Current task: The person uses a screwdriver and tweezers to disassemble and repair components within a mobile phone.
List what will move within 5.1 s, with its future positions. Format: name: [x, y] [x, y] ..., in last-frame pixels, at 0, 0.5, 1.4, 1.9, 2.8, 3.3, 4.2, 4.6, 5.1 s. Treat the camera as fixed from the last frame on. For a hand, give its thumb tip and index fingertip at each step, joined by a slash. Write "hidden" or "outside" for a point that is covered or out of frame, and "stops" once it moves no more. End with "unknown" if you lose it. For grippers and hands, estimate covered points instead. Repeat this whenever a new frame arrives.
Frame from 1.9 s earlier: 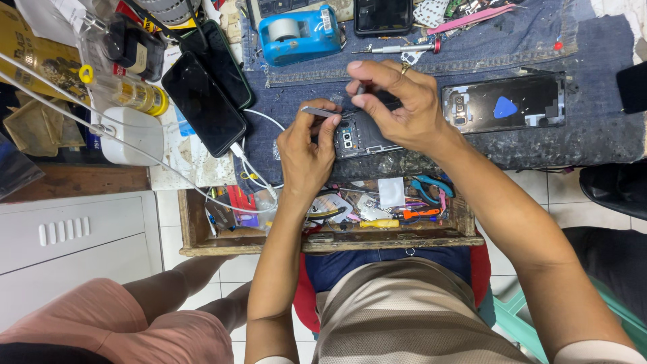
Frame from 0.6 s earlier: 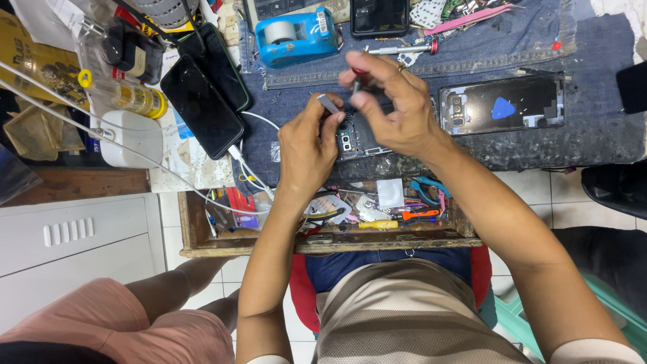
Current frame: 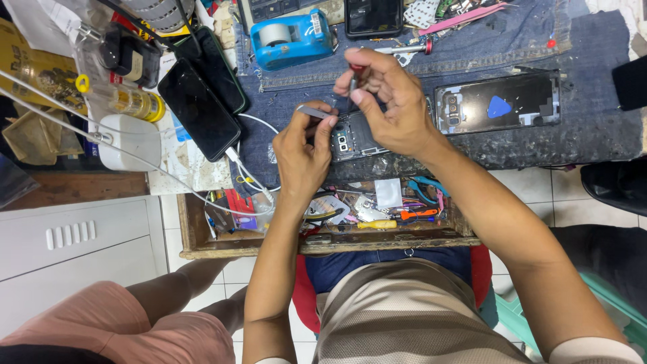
red-capped precision screwdriver: [354, 84] [378, 71] [563, 96] [557, 93] [450, 75] [339, 93] [323, 104] [320, 95] [326, 96]
silver tweezers: [316, 113] [307, 120] [475, 91] [451, 93] [282, 133] [293, 125] [290, 125] [293, 125] [297, 123]
left hand: [333, 115]/[326, 110] [328, 118]/[320, 114] [486, 98]/[486, 86] [465, 99]/[465, 89] [299, 129]/[291, 117] [307, 126]/[304, 120] [303, 125]/[299, 120] [306, 125]/[301, 120] [309, 123]/[302, 119]
right hand: [349, 96]/[354, 57] [367, 79]/[393, 38] [555, 96]/[646, 89] [547, 84]/[578, 69] [438, 83]/[468, 41] [335, 107]/[348, 61] [310, 118]/[309, 87] [325, 98]/[316, 68] [316, 102]/[319, 73]

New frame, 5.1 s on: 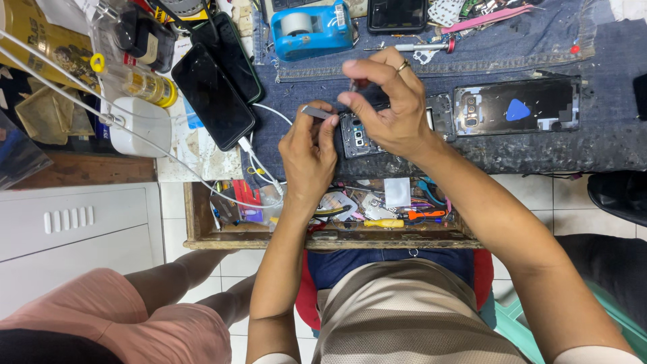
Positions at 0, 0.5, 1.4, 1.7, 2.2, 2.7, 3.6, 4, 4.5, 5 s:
red-capped precision screwdriver: [355, 88] [357, 87] [375, 71] [467, 71] [626, 95] [492, 95] [395, 102] [355, 105] [355, 104] [358, 97]
silver tweezers: [320, 113] [318, 115] [312, 120] [340, 110] [510, 86] [344, 109] [316, 130] [318, 131] stops
left hand: [333, 115]/[326, 110] [334, 116]/[327, 108] [330, 118]/[322, 114] [361, 111]/[354, 106] [518, 95]/[520, 84] [360, 114]/[356, 101] [331, 133]/[323, 122] [332, 131]/[327, 124] stops
right hand: [343, 93]/[351, 63] [344, 93]/[348, 59] [366, 78]/[385, 39] [452, 81]/[511, 36] [616, 91]/outside [473, 107]/[537, 57] [333, 137]/[339, 105] [350, 109]/[348, 85] [351, 110]/[349, 72] [359, 109]/[361, 67]

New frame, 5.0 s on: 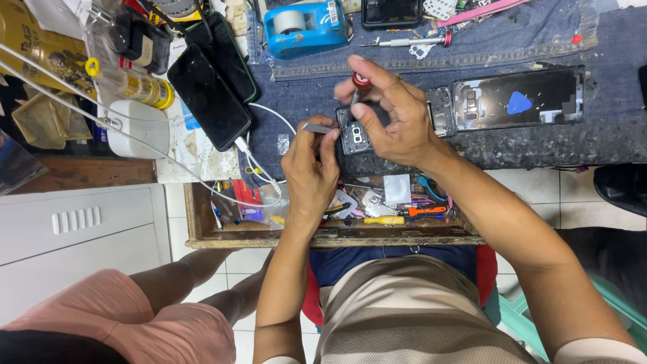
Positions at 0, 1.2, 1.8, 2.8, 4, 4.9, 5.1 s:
red-capped precision screwdriver: [356, 96] [386, 80] [587, 107] [360, 112] [346, 113] [340, 120] [338, 119]
silver tweezers: [319, 128] [306, 136] [419, 98] [297, 148] [305, 142] [303, 143] [313, 170]
left hand: [333, 129]/[328, 123] [325, 134]/[319, 129] [433, 106]/[434, 101] [313, 148]/[305, 139] [320, 142]/[312, 134] [318, 142]/[311, 135] [331, 168]/[325, 160]
right hand: [357, 108]/[358, 65] [378, 90]/[408, 45] [586, 107]/outside [355, 121]/[370, 82] [333, 127]/[342, 88] [327, 138]/[328, 107] [322, 125]/[323, 101]

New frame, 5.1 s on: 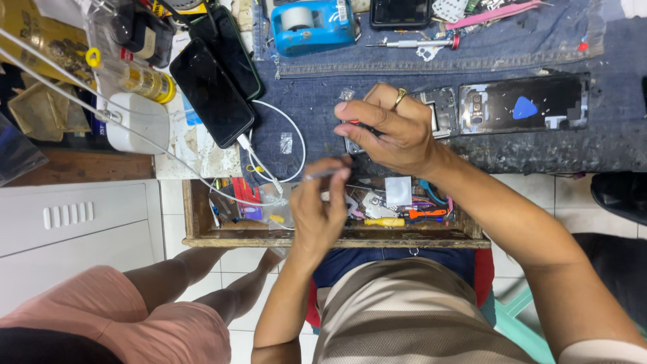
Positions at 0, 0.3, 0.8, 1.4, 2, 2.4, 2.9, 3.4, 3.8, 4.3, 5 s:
red-capped precision screwdriver: [355, 122] [353, 118] [355, 114] [359, 103] [363, 104] [367, 104] [365, 111] [364, 107] [455, 92] [629, 118] [435, 128]
silver tweezers: [325, 173] [355, 184] [351, 183] [315, 144] [321, 142] [332, 136] [333, 142] [328, 150] [319, 154] [512, 104] [310, 161]
left hand: [343, 171]/[338, 163] [359, 185]/[361, 171] [361, 181]/[361, 172] [330, 144]/[322, 137] [337, 141]/[332, 133] [343, 136]/[341, 133] [345, 141]/[341, 136] [343, 145]/[336, 140] [337, 146]/[329, 142] [519, 109]/[523, 99] [326, 159]/[321, 152]
right hand: [337, 128]/[341, 104] [336, 126]/[341, 103] [342, 126]/[338, 98] [349, 109]/[343, 75] [352, 119]/[355, 81] [361, 111]/[362, 79] [356, 119]/[359, 88] [353, 125]/[361, 80] [442, 105]/[498, 56] [624, 117]/outside [424, 140]/[470, 100]

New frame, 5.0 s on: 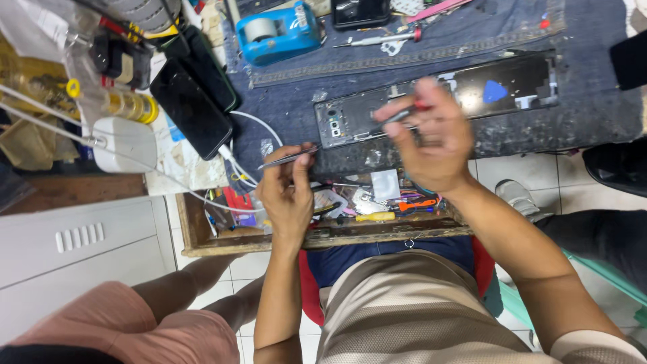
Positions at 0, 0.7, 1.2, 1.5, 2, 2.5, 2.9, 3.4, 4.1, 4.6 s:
red-capped precision screwdriver: [398, 115] [356, 121] [327, 124] [330, 129] [332, 128] [333, 126] [340, 120] [401, 101] [587, 88] [580, 80]
silver tweezers: [288, 159] [301, 159] [301, 155] [302, 155] [308, 150] [304, 159] [308, 161] [292, 168] [442, 92] [251, 118]
left hand: [303, 156]/[298, 149] [314, 155]/[310, 148] [315, 154]/[311, 147] [315, 153]/[311, 147] [317, 152]/[315, 147] [316, 156]/[314, 150] [319, 156]/[315, 152] [313, 160]/[307, 156] [460, 96]/[462, 85] [275, 129]/[271, 114]
right hand: [392, 129]/[424, 85] [318, 147]/[316, 125] [325, 130]/[315, 109] [321, 134]/[317, 109] [323, 131]/[317, 109] [327, 135]/[322, 107] [335, 129]/[338, 94] [397, 110]/[436, 66] [591, 82]/outside [587, 81]/outside

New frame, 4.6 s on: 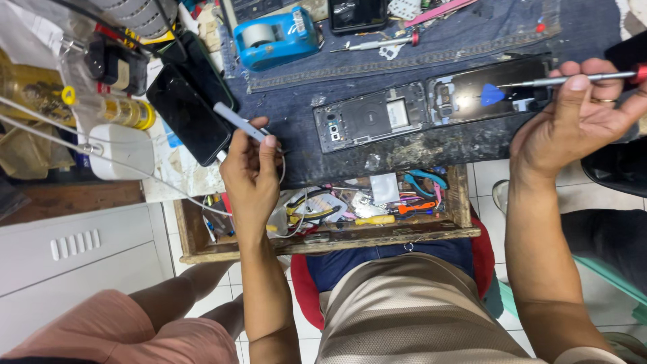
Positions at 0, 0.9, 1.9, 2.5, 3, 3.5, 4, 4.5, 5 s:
red-capped precision screwdriver: [571, 79] [370, 97] [324, 106] [325, 108] [332, 93] [334, 86] [336, 89] [337, 91] [380, 67]
silver tweezers: [246, 126] [270, 120] [293, 132] [294, 133] [293, 132] [296, 130] [299, 129] [300, 126] [294, 129]
left hand: [271, 137]/[266, 122] [284, 139]/[267, 109] [304, 132]/[300, 125] [307, 133]/[304, 128] [304, 131]/[300, 124] [308, 129]/[305, 123] [311, 128]/[309, 125] [312, 128]/[310, 124] [309, 126]/[305, 123]
right hand: [578, 80]/[645, 68] [362, 104]/[375, 67] [319, 110]/[316, 84] [321, 108]/[315, 90] [328, 97]/[325, 64] [329, 92]/[327, 55] [331, 98]/[331, 57] [334, 102]/[336, 63] [371, 75]/[409, 21]

